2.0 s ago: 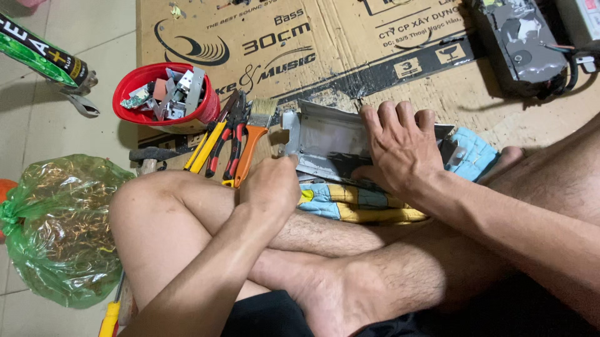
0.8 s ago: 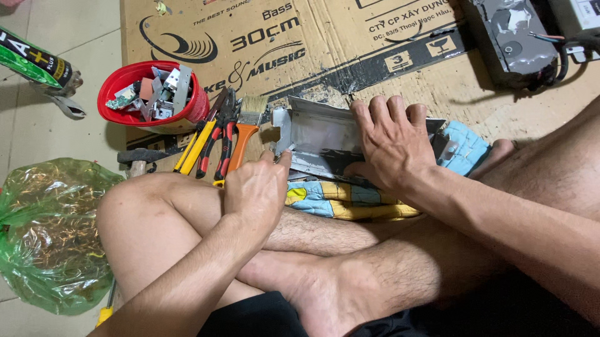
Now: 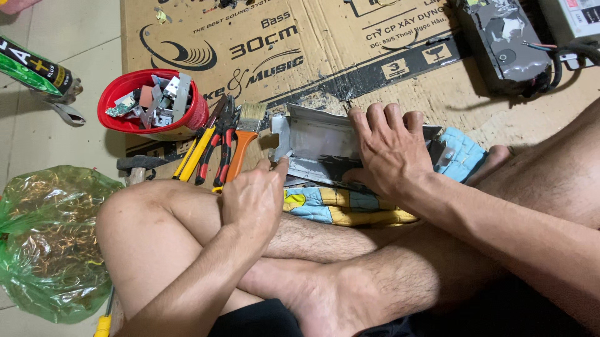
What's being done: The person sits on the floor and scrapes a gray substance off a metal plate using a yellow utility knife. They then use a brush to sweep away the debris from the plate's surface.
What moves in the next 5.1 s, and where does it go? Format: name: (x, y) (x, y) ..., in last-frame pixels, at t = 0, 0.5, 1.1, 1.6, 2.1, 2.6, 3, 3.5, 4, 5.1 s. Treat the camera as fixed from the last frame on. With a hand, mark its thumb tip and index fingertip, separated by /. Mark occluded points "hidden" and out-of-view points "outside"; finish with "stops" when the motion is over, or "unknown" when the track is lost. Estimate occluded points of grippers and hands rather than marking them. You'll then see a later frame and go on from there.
left hand: (265, 184)/(284, 160) (267, 186)/(284, 169) (277, 172)/(278, 164) (278, 174)/(280, 164) (280, 170)/(279, 163) (275, 180)/(276, 164) (287, 183)/(293, 166) (292, 187)/(301, 178) (301, 194)/(307, 182) (282, 186)/(290, 178)

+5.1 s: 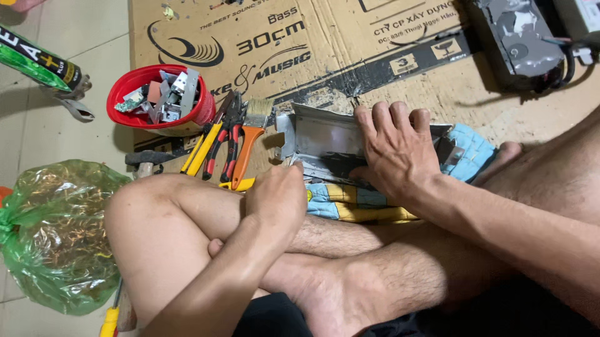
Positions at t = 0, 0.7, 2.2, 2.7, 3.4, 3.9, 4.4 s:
gray metal casing plate: (356, 146) (358, 145) (354, 146) (355, 145) (365, 140) (369, 138) (368, 114)
left hand: (289, 182)/(296, 175) (298, 184)/(298, 182) (290, 179)/(298, 178) (284, 182)/(293, 175) (292, 176)/(300, 167) (298, 178)/(304, 162) (297, 173)/(303, 157)
right hand: (356, 180)/(363, 114) (358, 177)/(364, 117) (358, 176)/(362, 119) (359, 179)/(364, 118) (337, 184)/(358, 187) (367, 163)/(354, 172) (345, 138)/(353, 161)

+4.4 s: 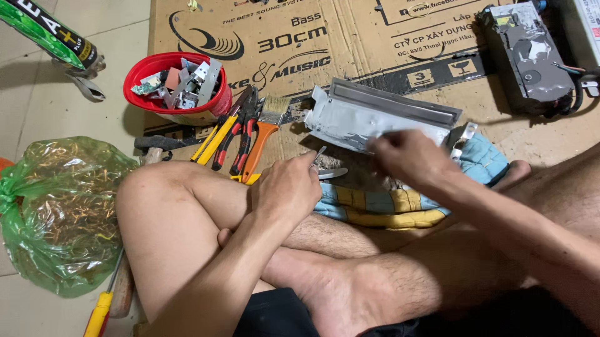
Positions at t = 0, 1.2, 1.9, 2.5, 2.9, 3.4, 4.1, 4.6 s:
gray metal casing plate: (384, 122) (378, 141) (378, 137) (378, 134) (381, 134) (371, 143) (380, 137) (380, 140)
thin metal scraping tool: (316, 158) (361, 144) (361, 147) (360, 150) (362, 140) hidden hidden (362, 147)
left hand: (312, 172)/(317, 157) (356, 167)/(362, 153) (358, 155)/(357, 148) (365, 169)/(359, 159) (367, 172)/(361, 156) (363, 151)/(356, 144) (370, 142)/(367, 138) (361, 155)/(358, 152)
right hand: (360, 142)/(364, 166) (386, 165)/(401, 162) (390, 163)/(401, 160) (389, 160)/(402, 157) (392, 159)/(402, 154) (390, 163)/(397, 160) (391, 161)/(403, 155) (390, 161)/(404, 153)

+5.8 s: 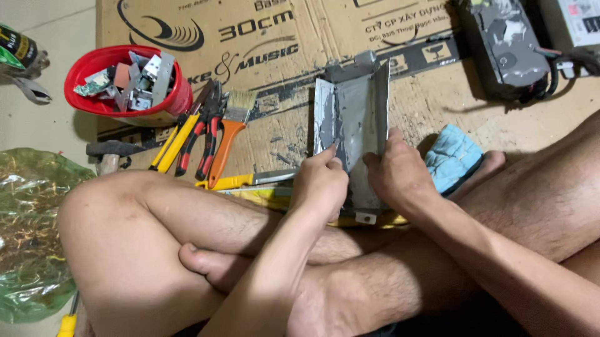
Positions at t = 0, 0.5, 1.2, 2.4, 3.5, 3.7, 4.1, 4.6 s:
thin metal scraping tool: (335, 145) (335, 145) hidden (333, 132) (336, 139) (340, 141) (333, 135) (334, 134)
left hand: (337, 163)/(339, 152) (335, 165)/(335, 155) (341, 157)/(344, 147) (333, 147)/(333, 137) (335, 158)/(332, 146) (341, 161)/(339, 148) (331, 154)/(331, 143) (332, 155)/(330, 143)

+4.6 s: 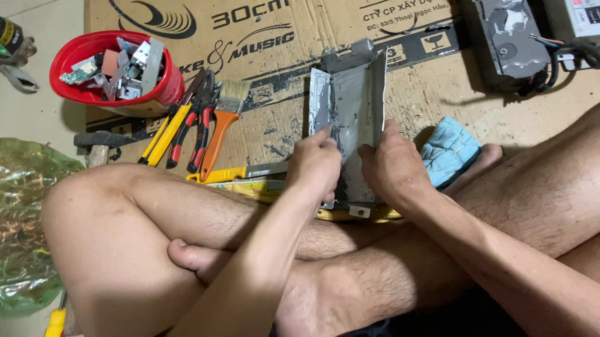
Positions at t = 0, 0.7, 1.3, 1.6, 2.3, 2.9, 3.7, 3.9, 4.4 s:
left hand: (327, 147)/(326, 135) (328, 139)/(327, 127) (339, 152)/(340, 140) (332, 143)/(330, 130) (333, 145)/(334, 135) (334, 137)/(335, 126) (335, 145)/(334, 133) (329, 149)/(329, 138) (327, 148)/(326, 136)

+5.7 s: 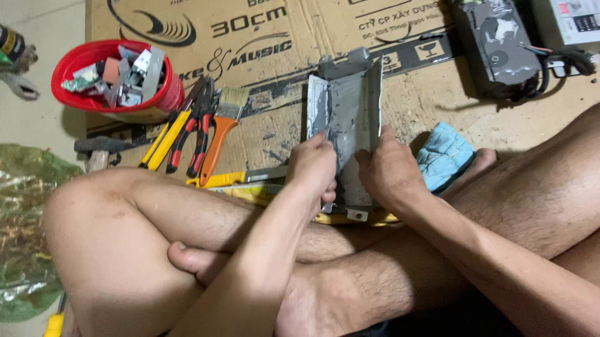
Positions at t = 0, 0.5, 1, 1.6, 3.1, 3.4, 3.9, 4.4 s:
gray metal casing plate: (349, 131) (348, 132) (349, 133) (348, 132) (347, 133) (345, 138) (347, 134) (349, 116)
thin metal scraping tool: (325, 132) (329, 131) (331, 128) hidden (333, 128) (324, 136) (326, 120) (233, 127)
left hand: (325, 147)/(323, 138) (326, 148)/(327, 137) (329, 145)/(330, 135) (326, 138)/(331, 131) (335, 147)/(339, 142) (322, 154)/(324, 143) (328, 142)/(329, 128) (244, 167)/(248, 152)
right hand: (359, 152)/(375, 146) (357, 154)/(373, 148) (359, 155)/(373, 148) (359, 152)/(374, 146) (354, 156)/(371, 150) (358, 157)/(373, 151) (358, 153)/(375, 147) (366, 143)/(380, 131)

